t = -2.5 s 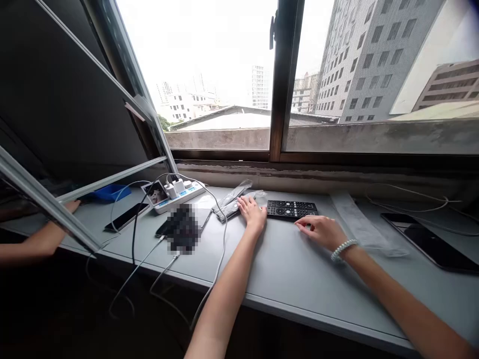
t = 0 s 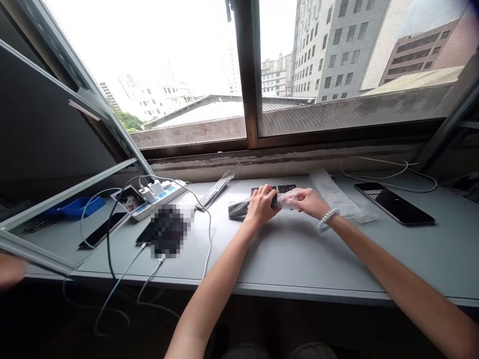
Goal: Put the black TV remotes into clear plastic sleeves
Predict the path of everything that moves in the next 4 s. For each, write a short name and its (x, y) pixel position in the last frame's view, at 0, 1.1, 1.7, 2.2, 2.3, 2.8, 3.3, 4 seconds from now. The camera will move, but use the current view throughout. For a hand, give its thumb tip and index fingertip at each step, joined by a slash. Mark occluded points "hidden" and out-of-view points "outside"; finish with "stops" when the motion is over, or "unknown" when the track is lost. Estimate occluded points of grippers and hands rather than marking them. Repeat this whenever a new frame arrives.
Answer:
black TV remote: (253, 207) (254, 196) (264, 197) (259, 195) (257, 193) (258, 191) (270, 184) (303, 180)
clear plastic sleeve: (269, 202) (271, 196) (281, 192) (276, 193) (274, 194) (271, 191) (260, 186) (255, 180)
left hand: (279, 206)/(279, 194) (267, 195)/(277, 190) (277, 200)/(276, 186) (272, 199)/(274, 186) (270, 198)/(272, 187) (264, 196)/(265, 188) (257, 193)/(256, 186) (241, 179)/(244, 181)
right hand: (282, 201)/(282, 203) (280, 197)/(281, 195) (290, 191)/(288, 189) (286, 194)/(286, 192) (285, 195)/(284, 193) (284, 193)/(283, 193) (295, 184)/(295, 184) (329, 171)/(322, 170)

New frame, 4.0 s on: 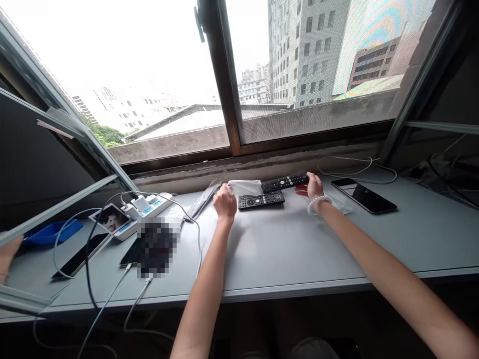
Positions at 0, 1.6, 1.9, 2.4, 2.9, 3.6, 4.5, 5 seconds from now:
black TV remote: (286, 182) (264, 212) stops
left hand: (228, 188)/(231, 189) (232, 197)/(235, 203) (233, 197)/(235, 203) (234, 197)/(236, 203) (235, 197)/(238, 203) (240, 199)/(245, 205) (232, 202)/(232, 206) (235, 201)/(235, 206)
right hand: (308, 173)/(302, 172) (281, 215)/(284, 205) (281, 214)/(285, 201) (280, 214)/(282, 192) (281, 215)/(281, 201) (279, 214)/(280, 185) (281, 210)/(296, 213) (282, 209)/(296, 215)

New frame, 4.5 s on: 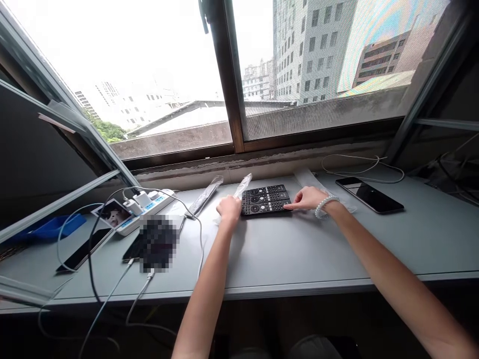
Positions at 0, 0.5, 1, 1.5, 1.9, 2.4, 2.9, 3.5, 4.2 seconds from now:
right hand: (284, 208)/(298, 211) (285, 207)/(299, 213) (285, 206)/(299, 213) (284, 207)/(299, 213) (284, 205)/(295, 208) (282, 204)/(291, 203) (282, 204)/(291, 203) (284, 207)/(299, 213) (284, 207)/(298, 213)

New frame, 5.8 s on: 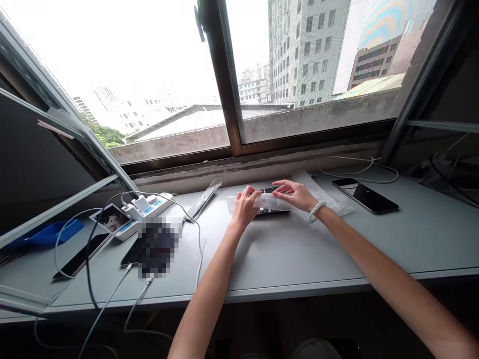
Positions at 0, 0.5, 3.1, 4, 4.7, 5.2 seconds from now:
clear plastic sleeve: (264, 201) (301, 168) (325, 192) stops
left hand: (254, 204)/(262, 193) (239, 193)/(237, 179) (255, 203)/(251, 196) stops
right hand: (273, 194)/(273, 186) (314, 167)/(312, 167) (287, 197)/(288, 200) (277, 207)/(277, 187) (276, 210)/(277, 190) (277, 211)/(277, 191)

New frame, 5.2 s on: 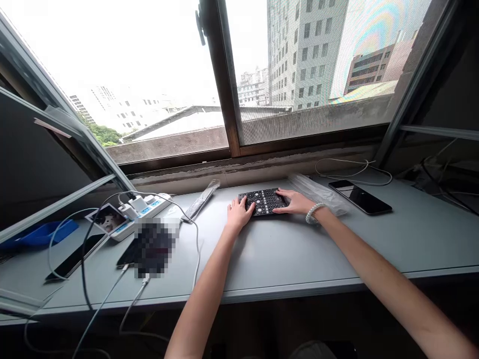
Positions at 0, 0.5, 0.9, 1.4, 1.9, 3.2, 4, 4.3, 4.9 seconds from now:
black TV remote: (199, 204) (200, 206) (201, 207) (207, 207) (240, 197) (250, 201) (251, 199) (252, 196) (262, 189)
clear plastic sleeve: (206, 195) (207, 196) (206, 197) (210, 198) (254, 190) (259, 200) (258, 199) (257, 194) (255, 192)
left hand: (254, 203)/(246, 197) (220, 200)/(206, 195) (212, 207)/(200, 205) (215, 210)/(203, 201) (234, 205)/(238, 197) (260, 208)/(251, 195) (260, 206)/(253, 194) (252, 203)/(246, 192) (252, 201)/(243, 193)
right hand: (275, 212)/(274, 192) (281, 190)/(281, 187) (285, 187)/(285, 187) (286, 188)/(285, 188) (287, 177)/(286, 172) (275, 197)/(279, 203) (275, 197)/(275, 201) (280, 192)/(279, 197) (285, 182)/(285, 185)

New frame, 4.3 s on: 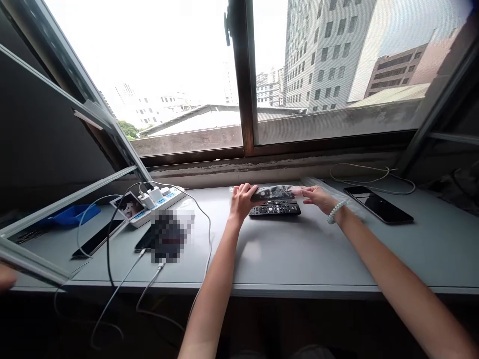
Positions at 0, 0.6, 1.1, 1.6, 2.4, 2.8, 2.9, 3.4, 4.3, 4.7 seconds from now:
black TV remote: (264, 193) (276, 188) (296, 193) (276, 209) (274, 222) (274, 220) stops
clear plastic sleeve: (270, 192) (268, 190) (252, 173) (253, 179) (253, 179) (253, 179) (253, 179) (255, 180) (284, 199) (303, 173)
left hand: (264, 201)/(258, 190) (263, 199)/(256, 190) (237, 181)/(239, 187) (243, 190)/(239, 191) (242, 190)/(239, 190) (243, 191)/(239, 190) (243, 191)/(240, 189) (243, 190)/(241, 189) (267, 199)/(276, 195) (259, 189)/(261, 187)
right hand: (294, 191)/(292, 196) (299, 182)/(299, 185) (316, 175)/(313, 179) (286, 204)/(281, 200) (286, 228)/(284, 220) (286, 226)/(286, 222) (286, 226)/(286, 222) (282, 222)/(283, 215) (286, 192)/(285, 185) (324, 170)/(320, 170)

